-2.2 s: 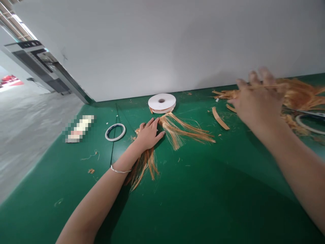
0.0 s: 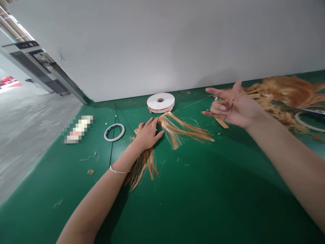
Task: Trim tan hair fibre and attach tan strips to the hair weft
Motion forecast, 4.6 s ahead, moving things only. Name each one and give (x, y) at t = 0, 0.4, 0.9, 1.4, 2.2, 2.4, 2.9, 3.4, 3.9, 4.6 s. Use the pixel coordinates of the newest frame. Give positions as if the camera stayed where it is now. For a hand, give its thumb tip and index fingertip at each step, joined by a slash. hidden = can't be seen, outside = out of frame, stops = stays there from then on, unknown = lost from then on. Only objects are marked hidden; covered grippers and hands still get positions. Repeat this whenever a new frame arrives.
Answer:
left hand: (162, 131)/(158, 118) (163, 131)/(158, 118) (163, 131)/(158, 118) (159, 129)/(155, 116) (176, 118)/(168, 124) (174, 126)/(169, 129) (174, 127)/(173, 127) (209, 149)/(209, 148) (178, 123)/(172, 134) (170, 120)/(189, 115)
right hand: (231, 80)/(206, 90) (226, 88)/(223, 111) (221, 98)/(221, 100) (219, 98)/(219, 104) (176, 127)/(181, 134) (175, 133)/(180, 138) (179, 126)/(188, 135) (180, 160)/(174, 162) (202, 122)/(194, 121) (172, 142)/(163, 122)

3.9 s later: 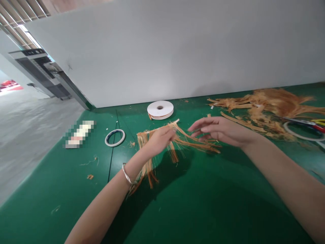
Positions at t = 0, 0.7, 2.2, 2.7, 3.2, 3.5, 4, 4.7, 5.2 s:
long tan ribbon strip: hidden hidden hidden (245, 86) (218, 102) (191, 119) (181, 160) (204, 172) (206, 192)
left hand: (177, 130)/(172, 141) (170, 127)/(187, 123) (177, 150)/(175, 138) (172, 136)/(174, 135) (171, 132)/(174, 136) (184, 127)/(194, 131) (171, 123)/(175, 126) (125, 89)/(128, 99) (197, 134)/(196, 141)
right hand: (199, 130)/(192, 129) (172, 148)/(163, 129) unknown

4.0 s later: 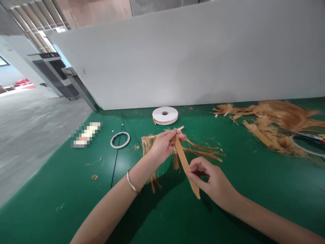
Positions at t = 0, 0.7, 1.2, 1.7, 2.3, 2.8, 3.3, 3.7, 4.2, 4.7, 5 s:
long tan ribbon strip: (186, 166) (208, 179) (209, 199) (209, 199) (215, 194) (202, 173) (199, 161) (193, 155) (184, 162) (182, 168) (192, 175)
left hand: (177, 129)/(180, 133) (136, 95)/(138, 105) (202, 142)/(201, 148) (187, 153)/(190, 153) (203, 177)/(199, 180) (187, 161)/(188, 167) (186, 164)/(181, 169) (177, 162)/(172, 173) (178, 166)/(173, 176) (175, 167)/(173, 166) (198, 167)/(194, 181)
right hand: (189, 171)/(191, 170) (213, 191)/(211, 184) (198, 130)/(186, 135) unknown

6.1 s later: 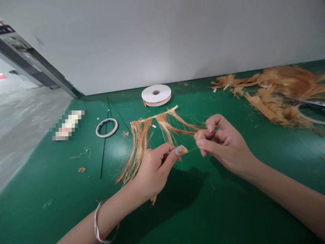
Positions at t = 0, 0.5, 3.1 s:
long tan ribbon strip: (182, 150) (183, 151) (174, 182)
red and yellow scissors: (315, 104) (315, 104) (243, 130)
left hand: (181, 150)/(178, 163) (183, 151)/(177, 165) (179, 144)/(177, 148)
right hand: (198, 140)/(211, 134) (187, 150)/(186, 155) (226, 135)/(235, 126)

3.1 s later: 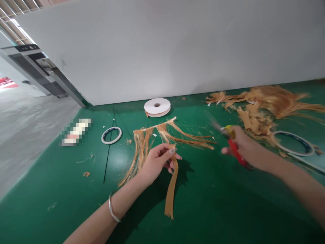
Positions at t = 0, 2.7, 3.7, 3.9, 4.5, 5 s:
long tan ribbon strip: (172, 183) (172, 186) (183, 162) stops
red and yellow scissors: (231, 139) (281, 121) (271, 123) stops
left hand: (177, 149)/(175, 153) (188, 152)/(188, 159) (185, 161)/(184, 172) (185, 162)/(185, 172) stops
right hand: (218, 144)/(226, 136) (288, 105)/(297, 111) (186, 162)/(188, 166) (190, 162)/(191, 165) (199, 148)/(202, 152) (187, 161)/(190, 167)

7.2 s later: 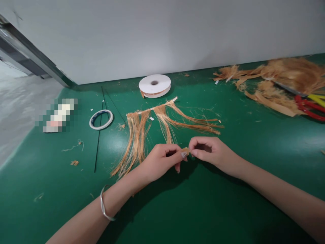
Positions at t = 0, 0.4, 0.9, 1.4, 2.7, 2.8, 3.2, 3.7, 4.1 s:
right hand: (191, 153)/(193, 157) (188, 152)/(187, 155) (190, 146)/(193, 152) (196, 139)/(198, 144) (194, 145)/(197, 149) (194, 144)/(197, 148) (203, 132)/(208, 136) (191, 145)/(193, 151) (198, 136)/(201, 142)

